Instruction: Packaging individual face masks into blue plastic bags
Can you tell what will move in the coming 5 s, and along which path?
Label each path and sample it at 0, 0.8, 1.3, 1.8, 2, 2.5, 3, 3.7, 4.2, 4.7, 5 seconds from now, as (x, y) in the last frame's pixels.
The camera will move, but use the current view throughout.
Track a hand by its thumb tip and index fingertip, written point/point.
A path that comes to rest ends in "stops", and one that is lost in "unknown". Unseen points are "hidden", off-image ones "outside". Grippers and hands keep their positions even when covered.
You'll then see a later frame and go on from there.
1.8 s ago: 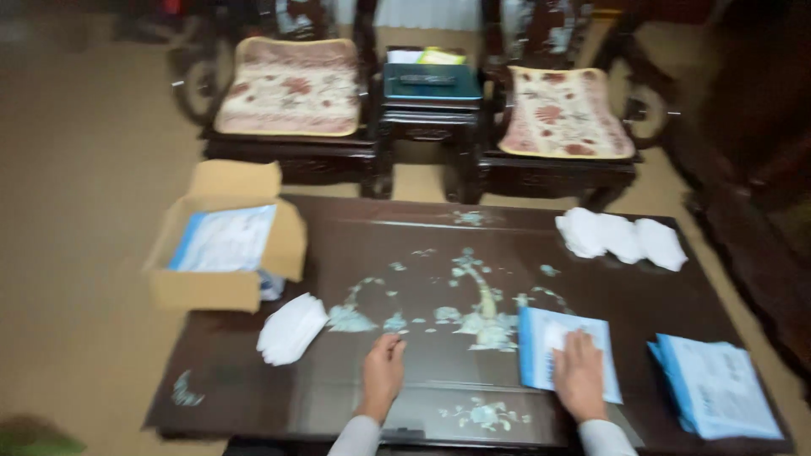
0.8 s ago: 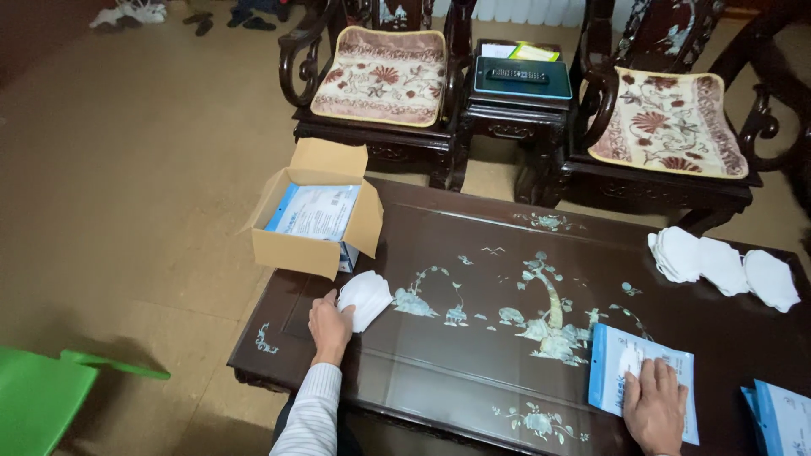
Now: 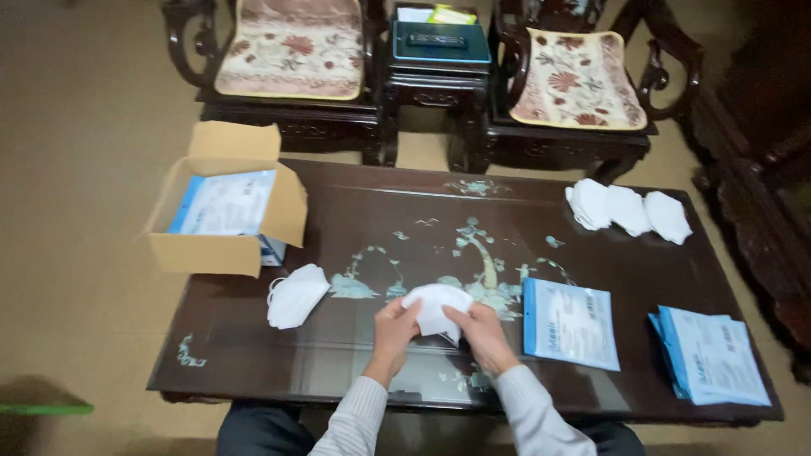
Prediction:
blue plastic mask bag: (570, 324) (570, 324) (570, 324) (570, 324) (569, 321) (546, 321) (469, 323) (467, 319) (468, 319) (468, 320) (479, 319)
white folded face mask: (437, 308) (435, 296) (435, 327) (425, 318) (429, 317) (445, 325) (434, 325) hidden hidden hidden hidden
left hand: (423, 301)/(421, 302) (431, 311)/(431, 314) (428, 321)/(431, 316) (429, 303)/(422, 305) (431, 305)/(426, 308) (444, 311)/(443, 315) (430, 310)/(424, 325) (464, 319)/(454, 319) (456, 317)/(453, 316) (445, 319)/(439, 327) (402, 307)/(401, 302)
right hand: (444, 310)/(443, 310) (442, 313)/(441, 316) (459, 305)/(448, 309) (461, 307)/(466, 304) (527, 308)/(544, 299) (516, 325)/(519, 326) (451, 333)/(456, 323) (466, 321)/(475, 292) (463, 323)/(469, 294) (459, 324)/(466, 295) (465, 320)/(480, 294)

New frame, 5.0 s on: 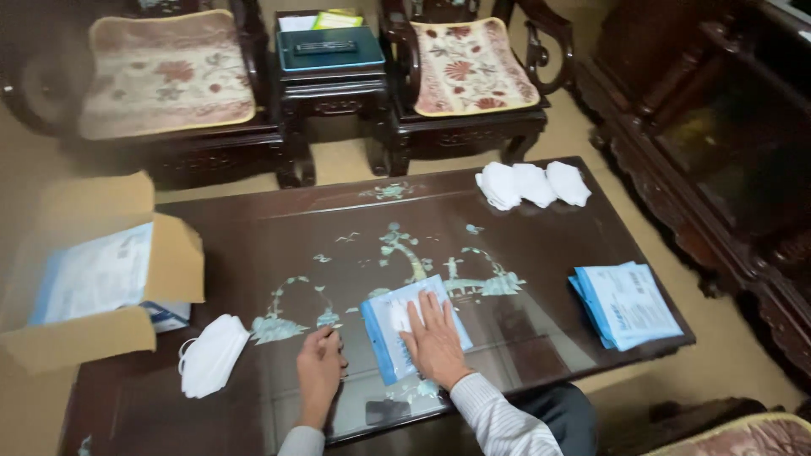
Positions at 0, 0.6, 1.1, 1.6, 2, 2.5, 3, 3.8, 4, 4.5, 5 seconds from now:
blue plastic mask bag: (416, 329) (502, 298) stops
white folded face mask: (213, 356) (213, 356) (215, 351) (215, 352) (218, 351) (368, 333) (370, 324) (372, 318) (375, 329) (369, 340) (372, 342)
left hand: (336, 338)/(336, 332) (336, 337)/(339, 334) (217, 367)/(178, 364) (218, 367)/(172, 363) (216, 367)/(202, 372) (355, 342)/(348, 349) (365, 328)/(367, 332) (372, 337)/(371, 335) (373, 340)/(371, 337) (365, 330)/(368, 329) (369, 329)/(369, 329)
right hand: (403, 334)/(412, 304) (493, 301)/(497, 281) (491, 301)/(499, 279) (490, 304)/(496, 281) (490, 306)/(504, 284) (386, 332)/(378, 329) (380, 328)/(382, 333) (379, 336)/(380, 335) (386, 331)/(384, 336) (391, 328)/(395, 318) (465, 311)/(482, 296)

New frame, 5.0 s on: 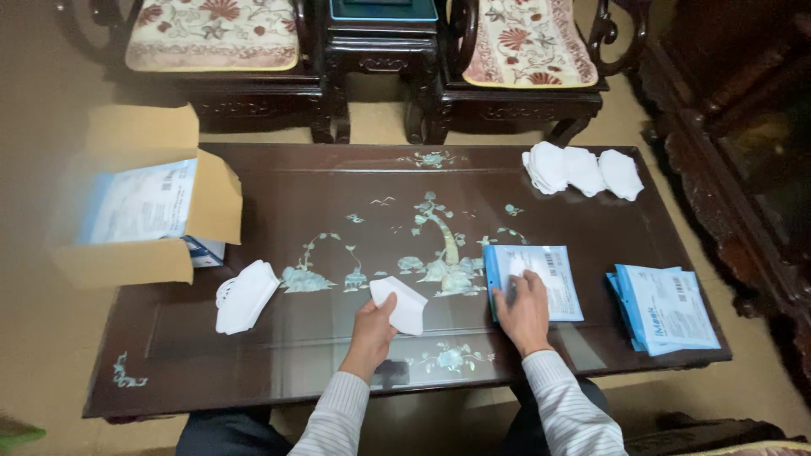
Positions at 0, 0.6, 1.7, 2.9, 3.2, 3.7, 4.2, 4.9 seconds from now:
blue plastic mask bag: (532, 284) (448, 294) (421, 297) (422, 298) (467, 289) (532, 283) stops
white folded face mask: (247, 298) (247, 298) (247, 298) (247, 298) (247, 298) (247, 298) (248, 290) (345, 286)
left hand: (397, 292)/(396, 293) (405, 303)/(398, 312) (413, 297)/(406, 297) (370, 289)/(375, 290) (371, 302)/(369, 295) (361, 296)/(366, 288) (248, 311)/(218, 305) (326, 295)/(324, 292)
right hand: (494, 289)/(513, 277) (433, 308)/(434, 303) (420, 304)/(426, 274) (413, 306)/(419, 275) (460, 295)/(466, 270) (524, 290)/(531, 267) stops

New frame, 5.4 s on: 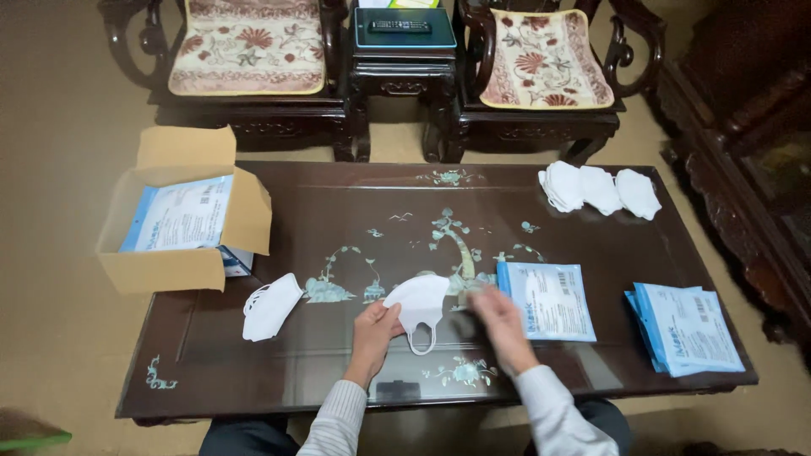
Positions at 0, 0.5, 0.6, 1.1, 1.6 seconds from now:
white folded face mask: (418, 301) (420, 293) (421, 292) (418, 318) (415, 312)
left hand: (397, 307)/(399, 302) (410, 310)/(410, 310) (413, 311)/(412, 310) (411, 321)/(410, 314) (410, 308)/(414, 303)
right hand: (476, 301)/(474, 288) (424, 311)/(421, 310) (424, 312)/(422, 312) (438, 298)/(428, 307) (432, 305)/(436, 301)

